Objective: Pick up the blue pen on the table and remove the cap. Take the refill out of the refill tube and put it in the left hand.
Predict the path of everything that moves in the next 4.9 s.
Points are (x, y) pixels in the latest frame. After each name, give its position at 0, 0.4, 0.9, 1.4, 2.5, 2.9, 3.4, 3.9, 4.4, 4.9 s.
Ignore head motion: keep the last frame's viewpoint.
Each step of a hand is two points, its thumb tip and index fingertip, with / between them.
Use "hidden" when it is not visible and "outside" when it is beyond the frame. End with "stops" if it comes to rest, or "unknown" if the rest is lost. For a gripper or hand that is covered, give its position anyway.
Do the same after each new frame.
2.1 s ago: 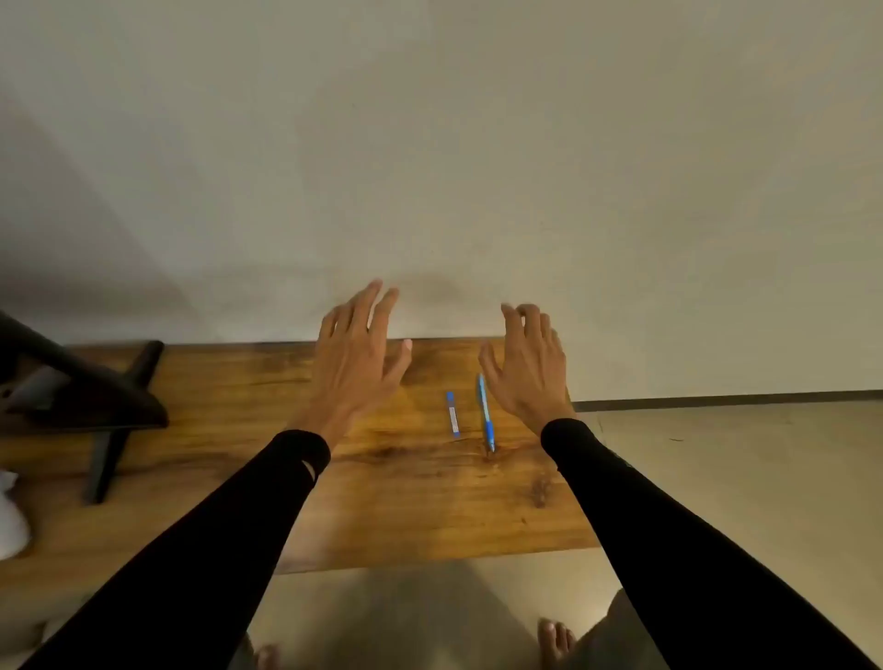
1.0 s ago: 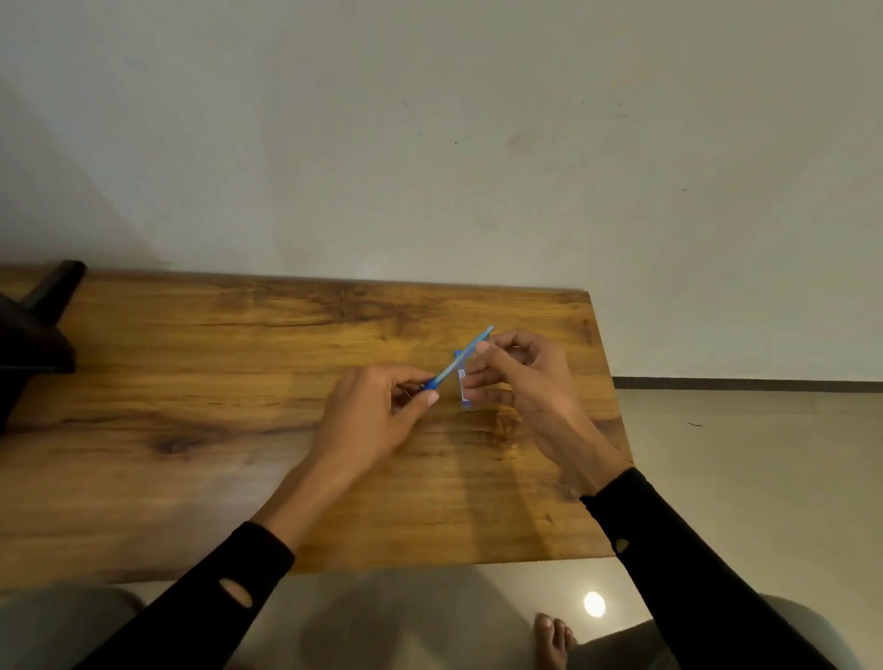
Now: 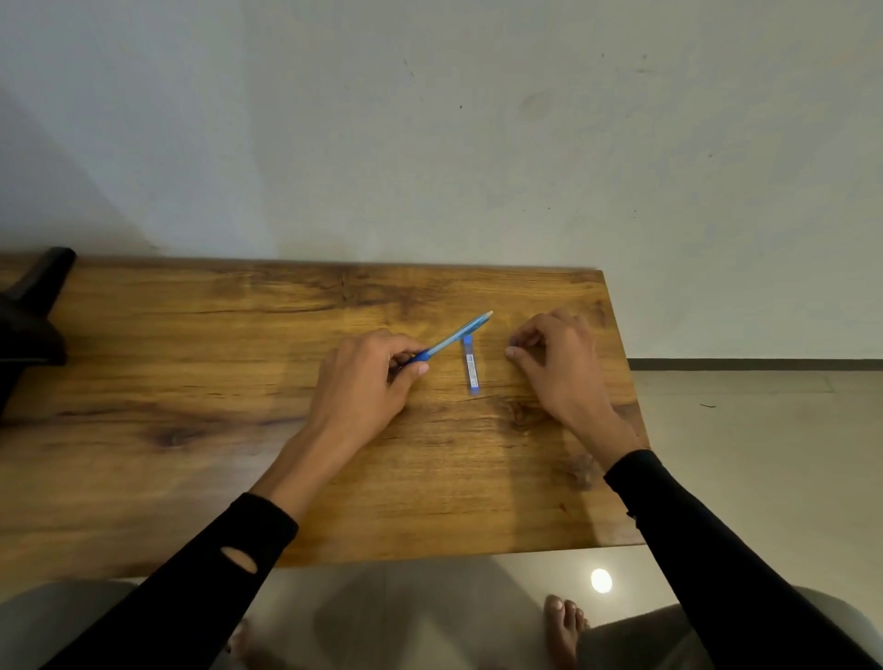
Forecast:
blue mechanical pencil: (443, 344) (450, 344) (449, 349) (430, 335) (432, 337) (449, 328) stops
clear lead refill tube: (470, 369) (470, 369) (470, 369) (470, 369) (478, 368) (469, 370) (475, 376) (500, 357) (444, 357) (431, 357)
tiny white pencil eraser: (490, 314) (506, 318) (505, 326) hidden hidden hidden hidden hidden hidden hidden
left hand: (425, 362)/(428, 337) (429, 359)/(433, 335) (432, 360)/(436, 338) (414, 344)/(413, 333) (429, 335)/(418, 327) (443, 338)/(447, 336) (439, 330)/(439, 333) (468, 374)/(455, 355) (302, 288)/(441, 271) (282, 286)/(437, 258)
right hand: (508, 350)/(514, 342) (514, 312)/(512, 316) (505, 317)/(509, 322) (519, 358)/(531, 362) (482, 372)/(492, 378) (474, 376)/(483, 381) (479, 384)/(488, 393) (500, 362)/(512, 366) (449, 364)/(455, 361) (440, 372)/(443, 363)

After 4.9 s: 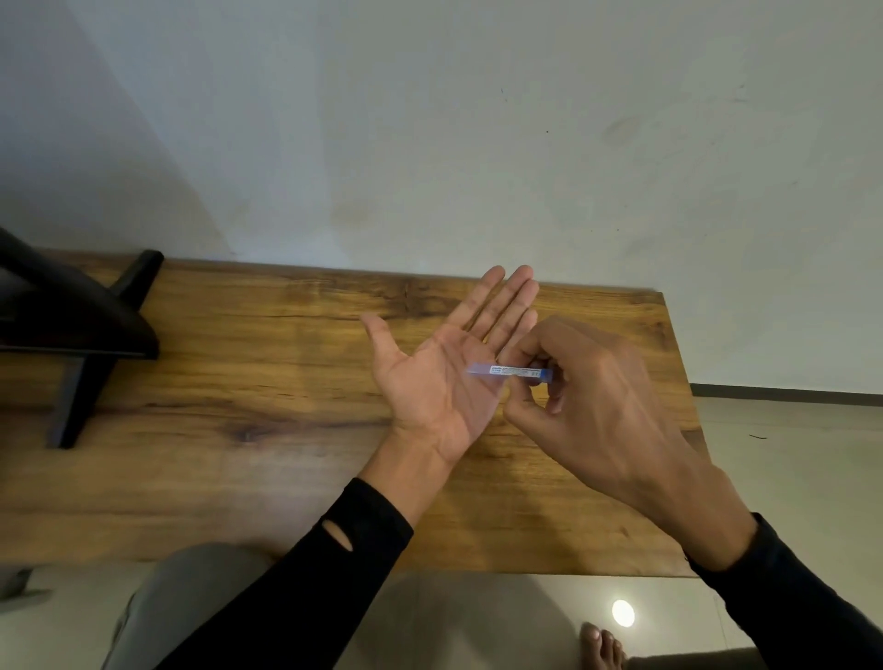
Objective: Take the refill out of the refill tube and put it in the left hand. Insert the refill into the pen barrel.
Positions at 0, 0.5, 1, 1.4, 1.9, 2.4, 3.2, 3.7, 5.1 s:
blue mechanical pencil: (517, 340) (517, 340) (517, 340) (517, 340) (517, 340) (517, 340) hidden hidden (577, 333)
clear lead refill tube: (509, 372) (520, 363) (536, 350) (550, 348) (577, 356) (552, 401) stops
thin pencil lead: hidden hidden (466, 351) (469, 362) (466, 359) (472, 364) (491, 374) hidden (646, 259)
left hand: (367, 296)/(511, 275) (361, 293)/(503, 270) (350, 292)/(491, 264) (349, 303)/(491, 275) (349, 301)/(490, 272) (359, 301)/(498, 276) (386, 302)/(524, 290) (401, 302)/(538, 293) (580, 338)/(576, 344)
right hand: (517, 387)/(523, 378) (527, 372)/(534, 366) (545, 361)/(548, 350) (559, 357)/(559, 348) (583, 361)/(588, 355) (549, 403)/(562, 400) (496, 385)/(499, 366) (498, 379)/(505, 380) (660, 234)/(662, 239)

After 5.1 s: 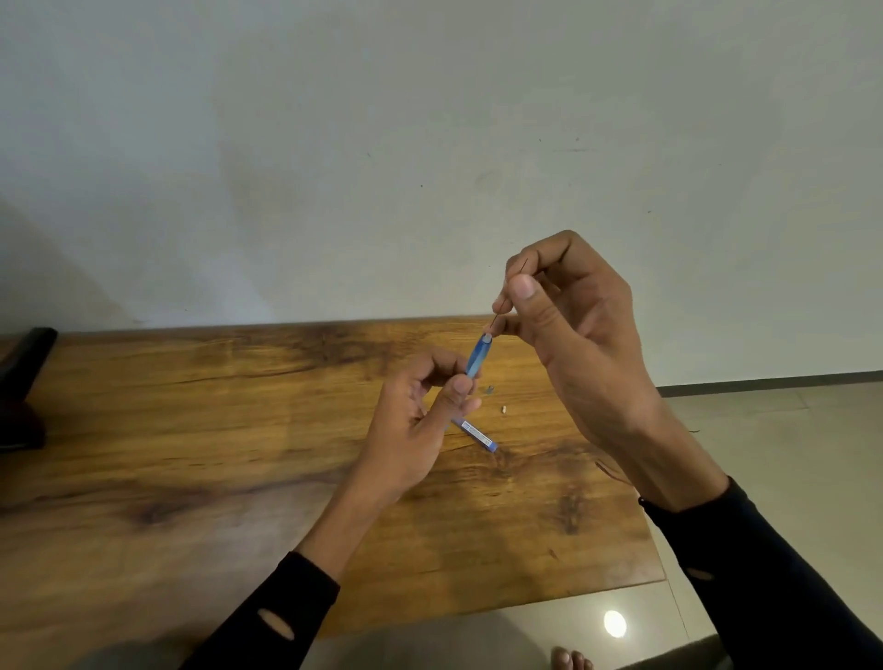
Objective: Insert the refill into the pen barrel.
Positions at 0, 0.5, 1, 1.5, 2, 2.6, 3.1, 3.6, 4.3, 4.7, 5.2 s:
small translucent pencil end cap: (488, 390) (488, 390) (488, 390) (488, 390) (488, 390) (488, 390) (488, 390) (488, 390) (488, 390) (489, 371) (491, 344)
tiny white pencil eraser: (504, 409) (504, 409) (504, 409) (504, 409) (505, 373) (507, 311) (485, 327) (491, 331) (483, 320) stops
thin pencil lead: (502, 300) (500, 300) (484, 323) hidden hidden hidden hidden hidden hidden hidden hidden
left hand: (472, 373)/(472, 379) (473, 379)/(475, 383) (471, 378)/(472, 382) (466, 375)/(469, 375) (465, 368)/(469, 369) (467, 375)/(471, 373) (469, 375)/(472, 378) (470, 376)/(473, 379) (463, 370)/(468, 368) stops
right hand: (512, 277)/(511, 281) (501, 287)/(504, 291) (489, 303)/(493, 301) (520, 318)/(517, 316) (503, 398)/(504, 400) (519, 299)/(519, 303) (507, 312)/(495, 317) (508, 319)/(505, 328) (503, 324)/(502, 296) (501, 395)/(488, 373) (495, 340)/(505, 338)

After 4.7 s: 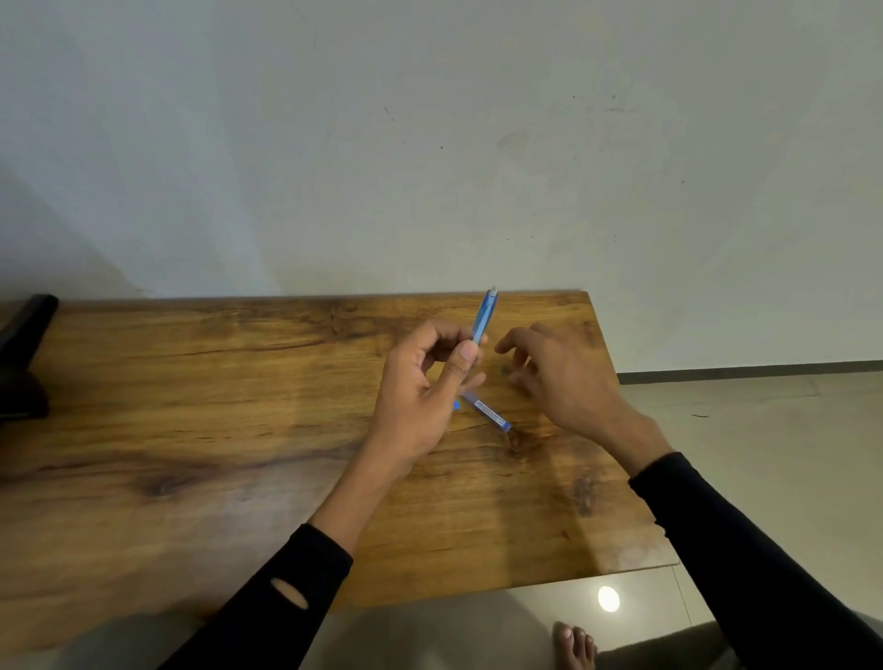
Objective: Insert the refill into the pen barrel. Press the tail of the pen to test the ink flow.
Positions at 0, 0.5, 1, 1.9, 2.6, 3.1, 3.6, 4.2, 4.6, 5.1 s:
blue mechanical pencil: (479, 333) (481, 336) (486, 337) (490, 334) (669, 222) hidden hidden hidden hidden hidden
small translucent pencil end cap: (506, 347) (509, 321) (503, 292) (511, 284) (795, 106) hidden hidden hidden hidden hidden
left hand: (472, 344)/(479, 342) (474, 346)/(479, 345) (479, 347)/(482, 347) (482, 346)/(484, 349) (446, 289)/(457, 291) (538, 68)/(597, 98) unknown
right hand: (515, 375)/(502, 352) (514, 317)/(524, 315) (513, 288)/(509, 276) (506, 296)/(496, 310) (747, 98)/(723, 200) unknown

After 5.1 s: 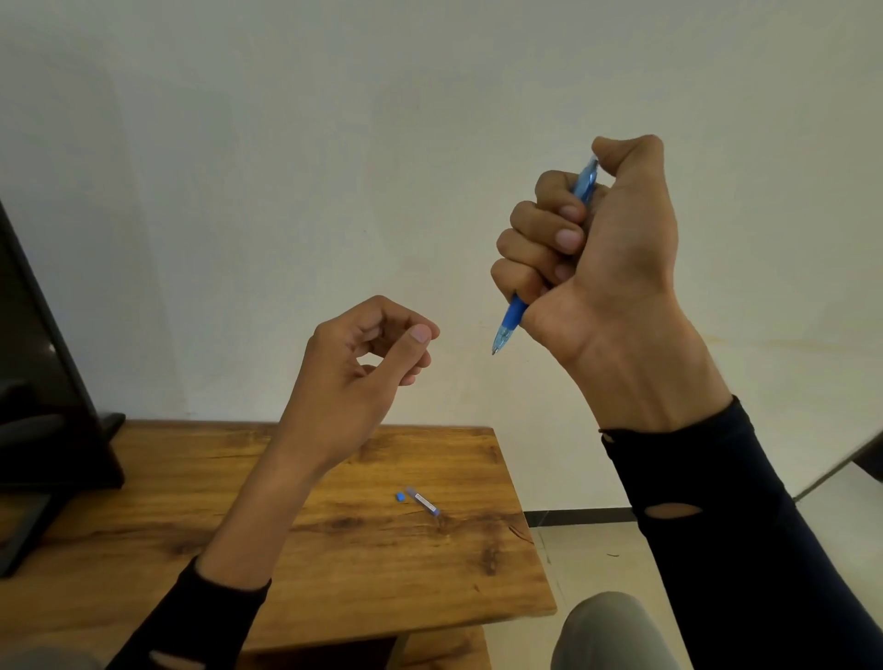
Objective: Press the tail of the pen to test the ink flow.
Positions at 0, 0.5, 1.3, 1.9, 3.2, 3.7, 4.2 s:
blue mechanical pencil: hidden hidden (535, 273) (529, 270) (514, 356) (512, 340) (490, 370)
small translucent pencil end cap: (595, 160) (590, 177) (590, 181) (588, 185) (551, 311) (555, 291) (511, 324)
left hand: (417, 327)/(429, 334) (417, 331)/(428, 337) (420, 335)/(431, 342) (419, 335)/(430, 341) (414, 386)/(422, 390) (415, 381)/(422, 387) (410, 387)/(418, 392)
right hand: (583, 156)/(589, 221) (581, 170)/(586, 230) (581, 175)/(584, 237) (581, 178)/(584, 240) (546, 309)/(541, 333) (547, 289)/(545, 314) (499, 333)/(488, 334)

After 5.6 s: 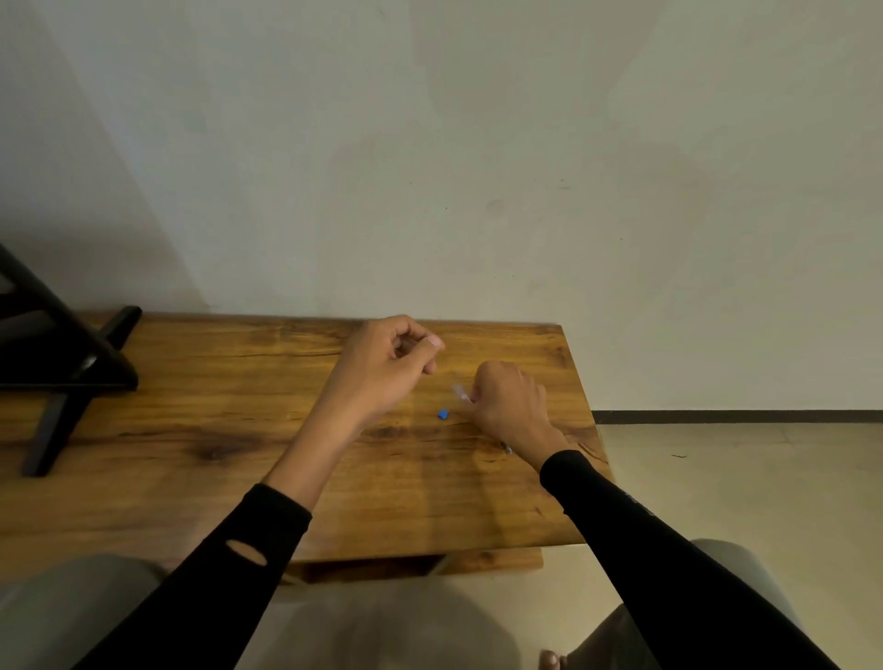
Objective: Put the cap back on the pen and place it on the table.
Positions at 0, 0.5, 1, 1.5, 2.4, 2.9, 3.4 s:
clear lead refill tube: (462, 395) (404, 355) (403, 352) (436, 376) (438, 387) (428, 380) (470, 403)
blue refill tube cap: (443, 414) (443, 414) (447, 373) (451, 331) (447, 355) (428, 349) (468, 383)
left hand: (436, 337)/(442, 348) (407, 330)/(429, 338) (406, 326)/(427, 335) (442, 359)/(463, 365) (443, 371)/(455, 389) (431, 360)/(451, 373) (428, 378)/(423, 375)
right hand: (457, 392)/(479, 396) (420, 372)/(425, 367) (448, 410)/(443, 406) (454, 332)/(455, 325) (449, 359)/(454, 354) (421, 407)/(427, 348) (465, 427)/(469, 375)

